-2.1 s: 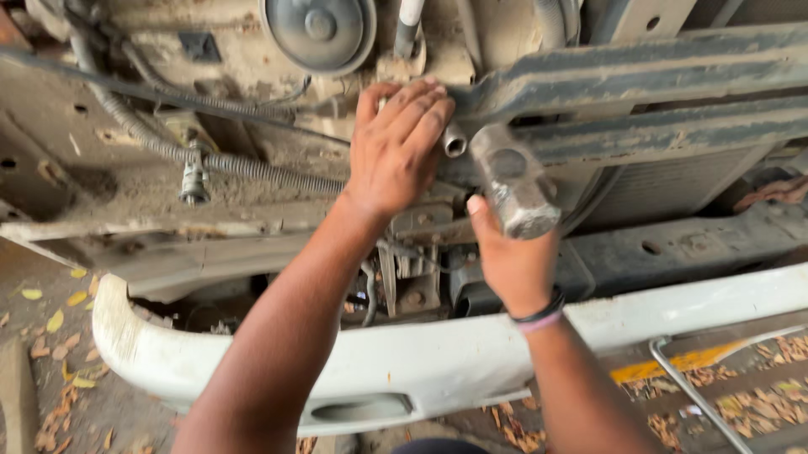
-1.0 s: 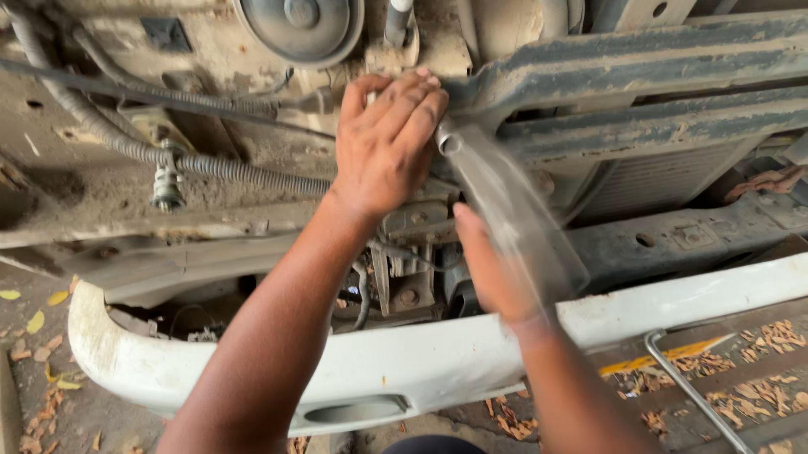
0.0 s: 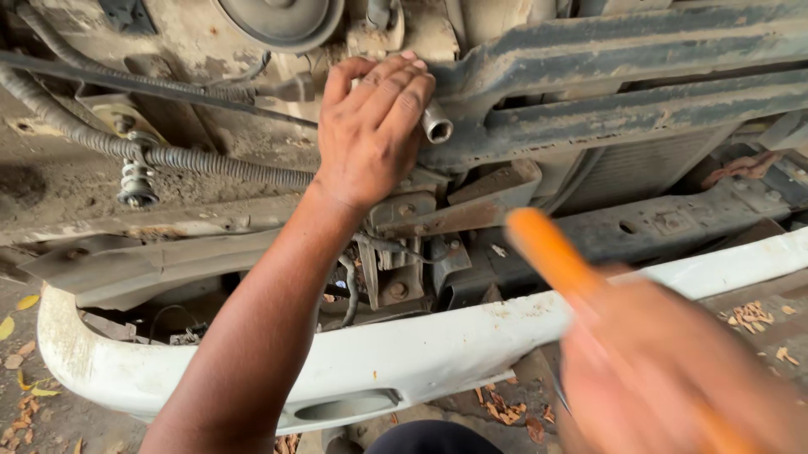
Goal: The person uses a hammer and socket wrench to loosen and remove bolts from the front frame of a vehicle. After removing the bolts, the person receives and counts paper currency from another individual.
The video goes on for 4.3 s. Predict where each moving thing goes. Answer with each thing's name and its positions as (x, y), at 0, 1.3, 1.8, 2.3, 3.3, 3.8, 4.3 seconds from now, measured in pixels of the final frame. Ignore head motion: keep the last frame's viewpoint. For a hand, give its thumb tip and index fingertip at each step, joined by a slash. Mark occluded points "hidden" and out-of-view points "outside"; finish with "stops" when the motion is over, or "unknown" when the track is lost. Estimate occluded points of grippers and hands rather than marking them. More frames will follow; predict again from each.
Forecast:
hammer with orange handle: (571, 275) (617, 368) (632, 388) stops
steel socket: (436, 124) (423, 109) (428, 115) (405, 119) (431, 111) (424, 108) (423, 109)
L-shaped wrench handle: (689, 370) (689, 370) (657, 333) (685, 277) (499, 176) (420, 219) (317, 238)
left hand: (417, 95)/(428, 76) (394, 92)/(422, 70) (401, 82)/(426, 66) (422, 92)/(411, 60) (416, 89)/(426, 54) (409, 90)/(416, 55) (403, 95)/(409, 52)
right hand: (534, 273)/(541, 268) (589, 365)/(616, 352) (649, 347)/(655, 343) (653, 268)/(641, 264) (450, 158)/(444, 168) (452, 138)/(426, 176) (458, 124)/(419, 153)

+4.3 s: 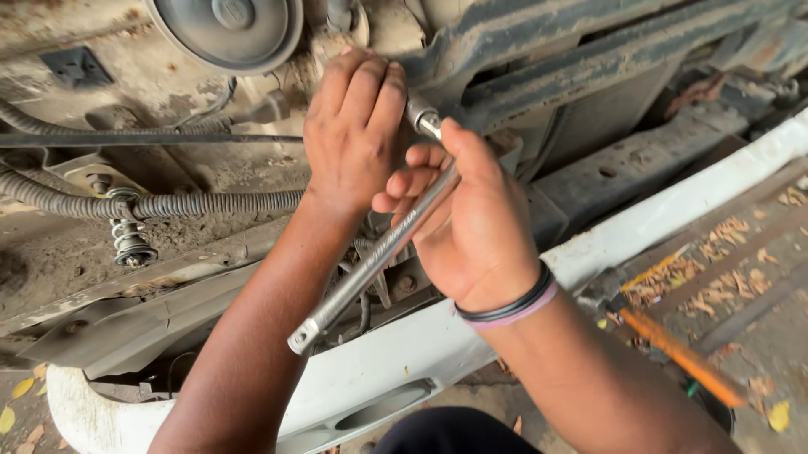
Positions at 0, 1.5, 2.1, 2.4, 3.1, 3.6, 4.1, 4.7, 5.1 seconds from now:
steel socket: (418, 112) (416, 99) (411, 103) (411, 108) (396, 86) (391, 88) (383, 90) (386, 93) (392, 100)
L-shaped wrench handle: (389, 245) (404, 196) (393, 201) (389, 202) (389, 202) (384, 197) (392, 210) (374, 198) (383, 215)
left hand: (395, 103)/(397, 62) (386, 224)/(352, 239) (389, 236)/(357, 235) (392, 233)/(377, 228) (398, 247)/(375, 241) (389, 242)/(374, 225) (377, 254)/(361, 242) (375, 238)/(361, 236) (395, 246)/(379, 239)
right hand: (457, 119)/(426, 153) (473, 57)/(419, 64) (466, 82)/(415, 92) (465, 74)/(421, 93) (470, 76)/(454, 128) (451, 68)/(451, 128) (449, 98)/(452, 142) (436, 97)/(445, 137) (452, 115)/(455, 156)

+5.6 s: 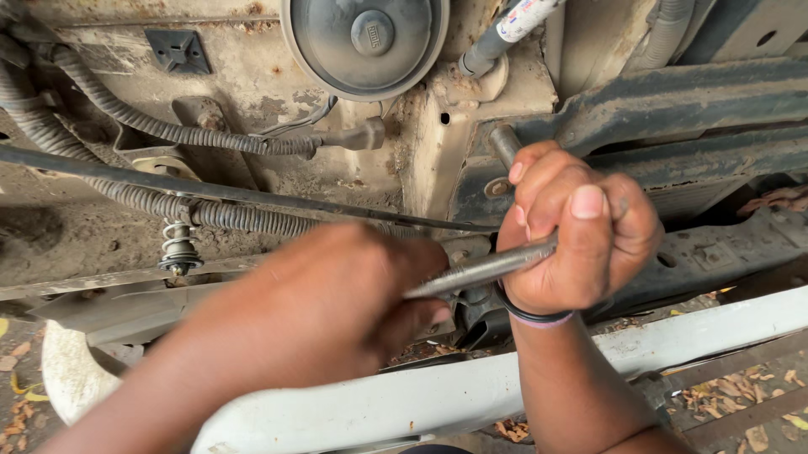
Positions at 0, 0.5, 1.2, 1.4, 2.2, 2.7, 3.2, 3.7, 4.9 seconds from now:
steel socket: (506, 144) (513, 136) hidden hidden (545, 280) (568, 384) (578, 389) (564, 379) (565, 380)
L-shaped wrench handle: (470, 272) (474, 271) (470, 271) (463, 299) (539, 343) (571, 441) (583, 443) (575, 429) (576, 432)
left hand: (449, 320)/(426, 302) (437, 313)/(427, 290) (480, 290)/(471, 271) (456, 329)/(452, 294) (494, 373)/(480, 369) (482, 323)/(477, 305) (456, 156)/(463, 127) (458, 129)/(475, 110) (439, 147)/(477, 102)
right hand: (590, 195)/(574, 230) (593, 198)/(568, 225) (523, 182)/(522, 201) (493, 232)/(528, 271) (504, 333)/(491, 331) (545, 427)/(535, 423) (557, 430)/(549, 430) (548, 420)/(546, 422) (553, 419)/(547, 423)

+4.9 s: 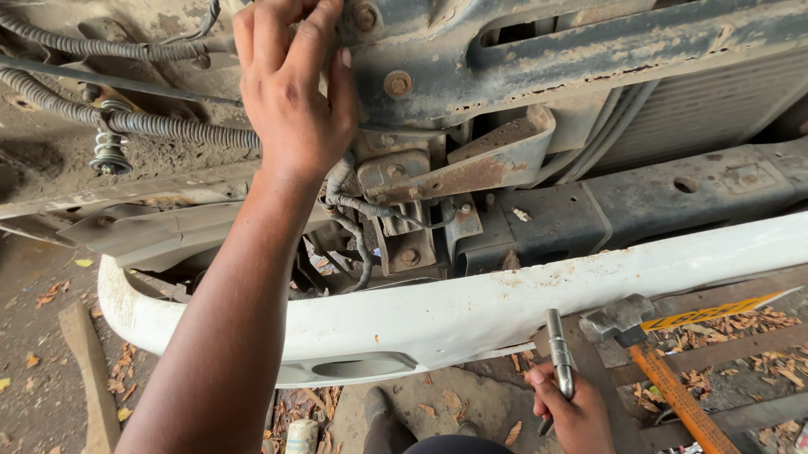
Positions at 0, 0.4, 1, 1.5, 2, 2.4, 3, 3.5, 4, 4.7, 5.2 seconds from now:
steel socket: (555, 335) (559, 340) (596, 351) (719, 307) (681, 323) (678, 313) (558, 223) (392, 98) (389, 90) (404, 94) (432, 128)
L-shaped wrench handle: (563, 388) (569, 396) (616, 413) (719, 356) (686, 356) (680, 345) (545, 187) (327, 213) (309, 201) (367, 218) (619, 71)
left hand: (329, 63)/(335, 1) (330, 66)/(338, 26) (436, 211)/(449, 168) (448, 261)/(437, 261) (454, 267)/(440, 270) (450, 264)/(436, 267) (448, 263)/(436, 267) (447, 275)/(439, 264) (448, 288)/(446, 273) (446, 283)/(435, 276) (447, 282)/(436, 276)
right hand: (538, 373)/(534, 378) (541, 383)/(535, 390) (580, 398)/(584, 402) (688, 342)/(711, 367) (658, 346)/(685, 358) (654, 338)/(681, 352) (541, 208)/(544, 214) (395, 124)/(391, 151) (398, 122)/(387, 148) (389, 124)/(401, 148) (472, 148)/(476, 125)

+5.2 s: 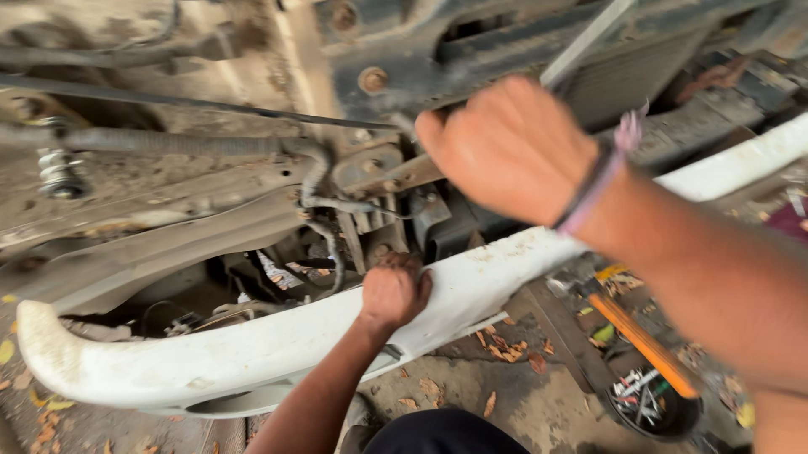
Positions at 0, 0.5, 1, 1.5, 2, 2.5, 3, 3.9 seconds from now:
steel socket: (407, 125) (601, 226) (622, 235) (627, 230) stops
L-shaped wrench handle: (574, 57) (673, 295) (672, 305) (660, 289) stops
ring spanner: hidden (763, 399) (763, 399) (692, 327) (509, 295) (322, 203) (275, 169) (287, 172)
left hand: (426, 272)/(414, 270) (422, 272)/(413, 265) (423, 269)/(413, 267) (422, 267)/(410, 265) (438, 284)/(435, 278) (305, 242)/(306, 238) (246, 188)/(240, 194) (262, 204)/(260, 208)
right hand: (448, 139)/(449, 117) (597, 245)/(622, 242) (602, 272)/(619, 264) (666, 322)/(711, 284) (508, 297)/(502, 301) (372, 166)/(367, 170) (358, 141)/(360, 159) (353, 141)/(360, 160)

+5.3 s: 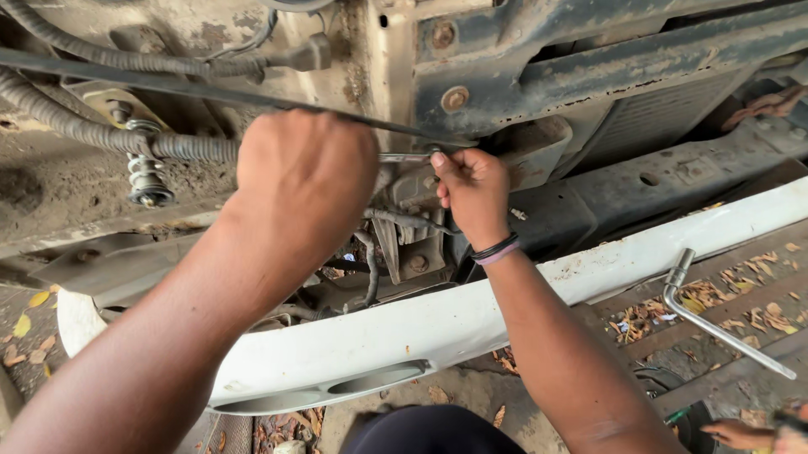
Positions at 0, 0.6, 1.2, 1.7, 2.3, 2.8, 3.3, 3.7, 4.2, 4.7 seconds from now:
ring spanner: (385, 158) (374, 176) (390, 193) (377, 159) (408, 192) (384, 153) (379, 157) (391, 187) (404, 198) (438, 160)
left hand: (340, 165)/(326, 178) (341, 190)/(330, 206) (369, 215)/(354, 230) (349, 148)/(332, 161) (398, 230)/(387, 228) (343, 162)/(332, 179) (322, 170)/(318, 188) (365, 209)/(345, 228) (409, 247)/(386, 233) (442, 174)/(429, 127)
right hand: (435, 154)/(439, 173) (434, 153)/(437, 173) (437, 153)/(437, 166) (436, 150)/(438, 171) (438, 154)/(436, 169) (435, 149)/(436, 167) (441, 148)/(441, 168) (443, 150)/(443, 171) (403, 269)/(391, 260) (387, 262)/(382, 275)

